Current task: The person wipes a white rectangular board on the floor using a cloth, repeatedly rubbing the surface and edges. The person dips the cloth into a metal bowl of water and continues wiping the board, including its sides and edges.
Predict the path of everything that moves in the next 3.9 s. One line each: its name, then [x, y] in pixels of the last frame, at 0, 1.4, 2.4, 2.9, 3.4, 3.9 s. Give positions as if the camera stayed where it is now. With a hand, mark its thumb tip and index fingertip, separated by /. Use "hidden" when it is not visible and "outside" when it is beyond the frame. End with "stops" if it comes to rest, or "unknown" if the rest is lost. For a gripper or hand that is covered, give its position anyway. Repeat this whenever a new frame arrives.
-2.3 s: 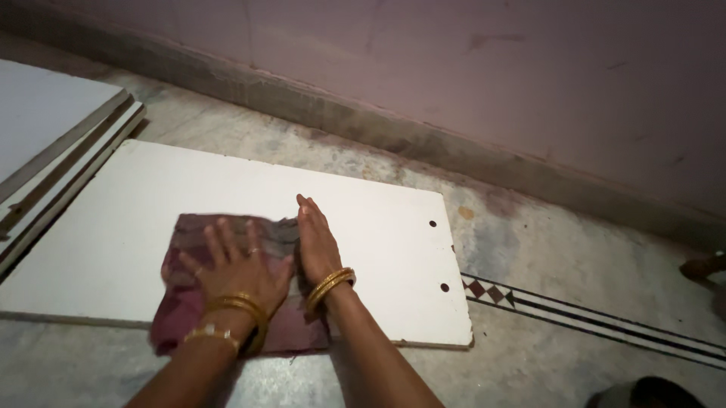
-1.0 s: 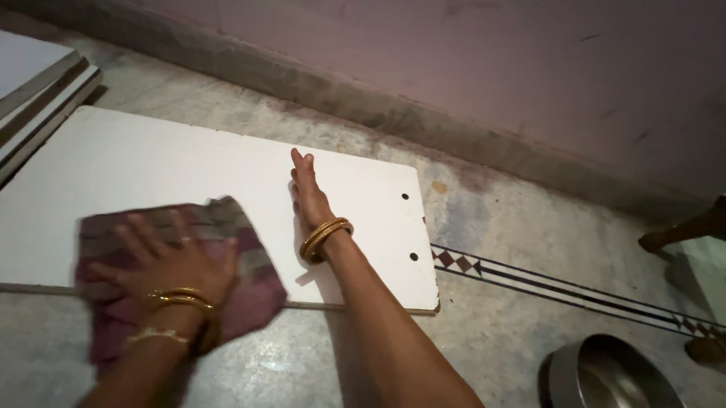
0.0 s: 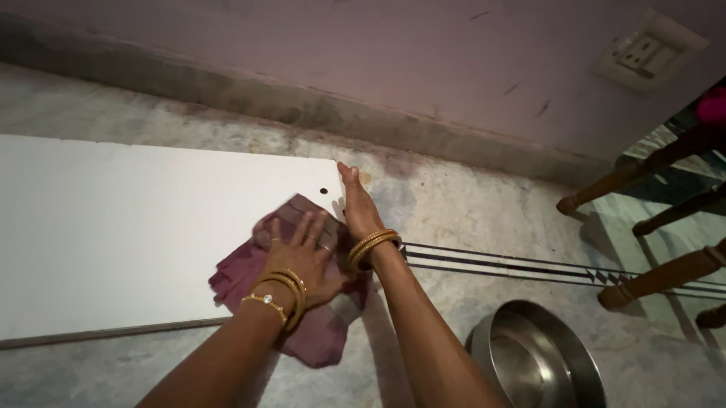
white rectangular board with two holes: [119, 238] [132, 247] [151, 279] [162, 281] [165, 281] [155, 269]
purple and grey cloth: [297, 280] [278, 259] [252, 224] [189, 209] [167, 206] [174, 186]
left hand: [351, 282]/[339, 235] [170, 209]/[132, 149] [73, 199]/outside outside outside outside
right hand: [354, 168]/[340, 163] [267, 176]/[272, 180] [180, 227]/[193, 178] [99, 221]/[110, 174] [66, 218]/[83, 172] [64, 180]/[77, 134]

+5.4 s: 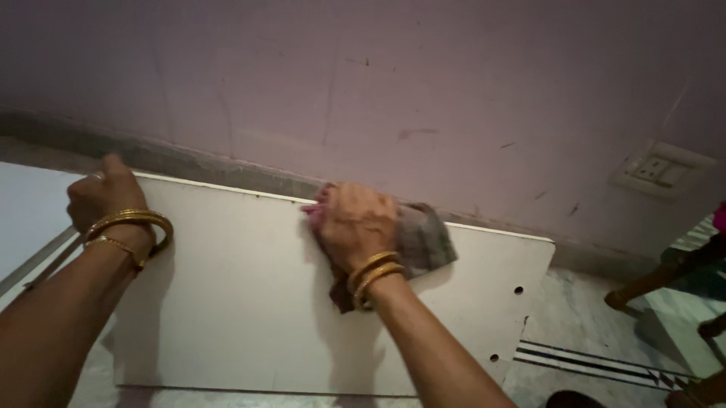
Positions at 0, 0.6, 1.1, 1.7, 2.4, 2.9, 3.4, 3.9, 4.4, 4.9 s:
white rectangular board with two holes: [312, 297] [327, 295] [344, 304] [308, 297] [285, 297] [273, 298] [304, 306] [302, 304] [321, 301] [329, 305]
purple and grey cloth: [378, 240] [270, 221] [372, 240] [430, 237] [376, 235] [453, 233] [492, 243] [435, 232] [537, 245] [525, 243]
left hand: [111, 166]/[126, 188] [116, 164]/[122, 187] [231, 164]/[212, 197] [240, 170]/[215, 221] [231, 176]/[212, 217] [297, 183]/[270, 230] [335, 187]/[303, 234] [337, 181]/[308, 224] [329, 185]/[298, 229] [365, 203]/[329, 238]
right hand: [325, 200]/[335, 206] [191, 185]/[218, 183] [315, 196]/[332, 207] [382, 198]/[391, 207] [303, 193]/[327, 208] [396, 191]/[401, 207] [439, 209]/[452, 219] [354, 193]/[367, 209] [522, 203]/[518, 205] [573, 205]/[551, 212]

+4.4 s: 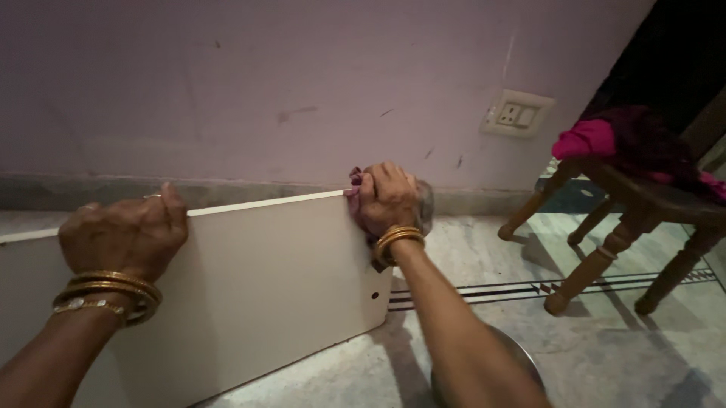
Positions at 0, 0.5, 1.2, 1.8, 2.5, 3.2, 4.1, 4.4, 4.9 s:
white rectangular board with two holes: [187, 312] [196, 313] [188, 295] [161, 226] [83, 219] [5, 239] [1, 240] [56, 241] [122, 227]
purple and grey cloth: [388, 210] [388, 210] [356, 144] outside outside [236, 14] outside outside outside
left hand: [171, 193]/[145, 244] [215, 203]/[184, 247] [315, 133]/[276, 173] outside outside outside outside unknown
right hand: [368, 175]/[368, 178] [415, 169]/[404, 178] [399, 74]/[373, 91] outside outside outside outside outside outside

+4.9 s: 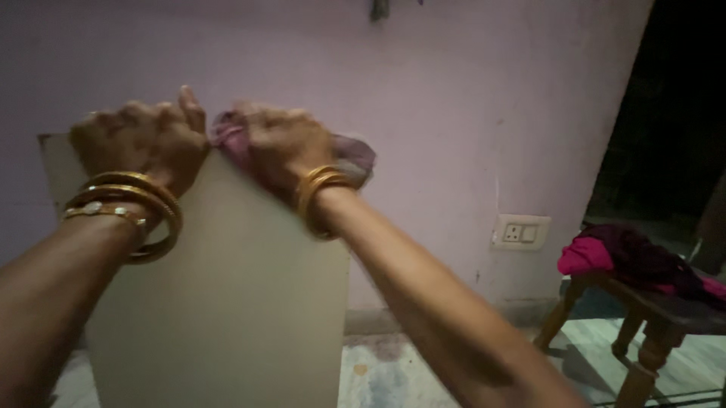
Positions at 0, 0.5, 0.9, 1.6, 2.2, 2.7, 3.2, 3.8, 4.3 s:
white rectangular board with two holes: [216, 346] [202, 354] [215, 350] [202, 363] [182, 376] [163, 361] [153, 337] [181, 333] [182, 348]
purple and grey cloth: [289, 153] [340, 159] [345, 174] [337, 213] [298, 210] [269, 192] [280, 225] [305, 278] [309, 241]
left hand: [186, 95]/[163, 160] [165, 93]/[145, 163] [184, 92]/[163, 158] [175, 97]/[151, 160] [288, 95]/[246, 151] [202, 61]/[184, 127] [154, 36]/[144, 105] [183, 51]/[170, 118] [208, 160]/[170, 210]
right hand: [252, 108]/[259, 138] [353, 108]/[339, 140] [270, 141]/[284, 118] [358, 154]/[353, 156] [324, 131]/[312, 132] [277, 126]/[272, 141] [281, 182]/[282, 183] [312, 222]/[304, 234] [237, 214]/[245, 224]

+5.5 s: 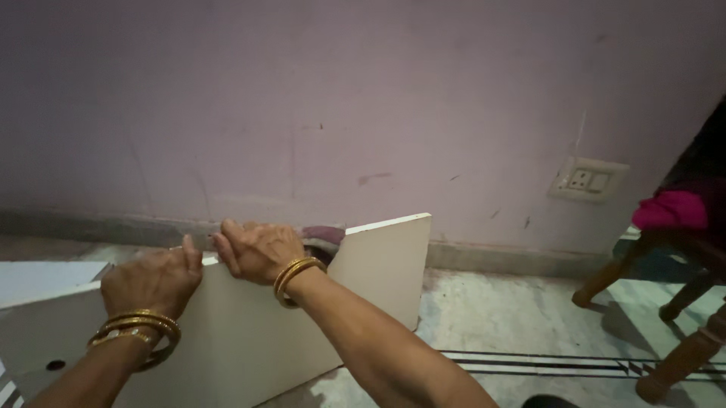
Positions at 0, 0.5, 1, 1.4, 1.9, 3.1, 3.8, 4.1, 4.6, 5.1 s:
white rectangular board with two holes: [227, 334] [219, 344] [249, 342] [262, 347] [279, 342] [311, 347] [326, 351] [326, 354] [307, 354] [313, 338]
purple and grey cloth: [304, 245] [346, 235] [357, 240] [400, 232] [357, 248] [431, 242] [458, 242] [478, 266] [439, 247] [466, 279]
left hand: [188, 244]/[166, 291] [170, 250]/[149, 300] [263, 239]/[249, 287] [277, 239]/[260, 292] [285, 243]/[264, 291] [384, 245]/[364, 287] [389, 251]/[369, 292] [393, 252]/[371, 295] [398, 256]/[372, 293] [405, 264]/[376, 292]
right hand: [216, 238]/[235, 239] [274, 238]/[294, 239] [294, 226]/[304, 237] [354, 227]/[366, 233] [298, 237]/[305, 245] [444, 225]/[438, 235] [483, 230]/[464, 229] [498, 263]/[477, 244] [462, 222]/[449, 232] [476, 258]/[469, 271]

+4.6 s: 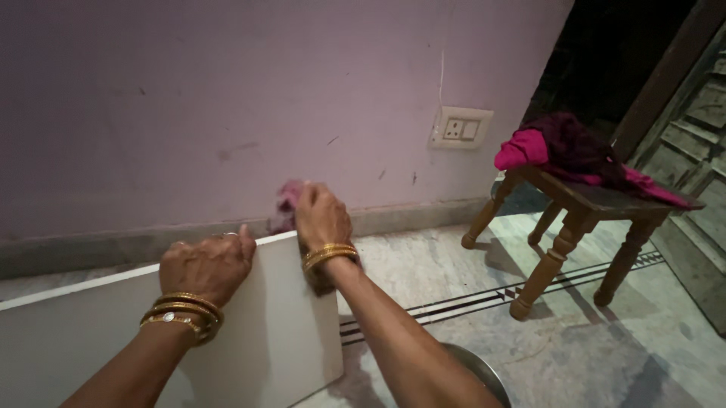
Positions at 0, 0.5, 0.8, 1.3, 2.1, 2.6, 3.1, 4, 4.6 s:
white rectangular board with two holes: [130, 363] [124, 347] [113, 337] [93, 333] [119, 325] [114, 378] [120, 388] [156, 368] [203, 359]
purple and grey cloth: [293, 213] [308, 244] [299, 265] [276, 279] [211, 333] [214, 304] [187, 296] [203, 351] [249, 344]
left hand: [244, 230]/[220, 275] [251, 237]/[224, 273] [230, 224]/[221, 239] [148, 256]/[50, 269] [113, 279]/[102, 250] [87, 298]/[107, 267] [115, 279]/[105, 285] [88, 314]/[78, 345] [160, 293]/[153, 314]
right hand: [311, 184]/[305, 195] [313, 221]/[313, 235] [288, 253]/[311, 265] [265, 257]/[286, 270] [198, 237]/[193, 258] [201, 225]/[209, 240] [175, 248]/[189, 230] [193, 306]/[211, 292] [238, 295]/[244, 287]

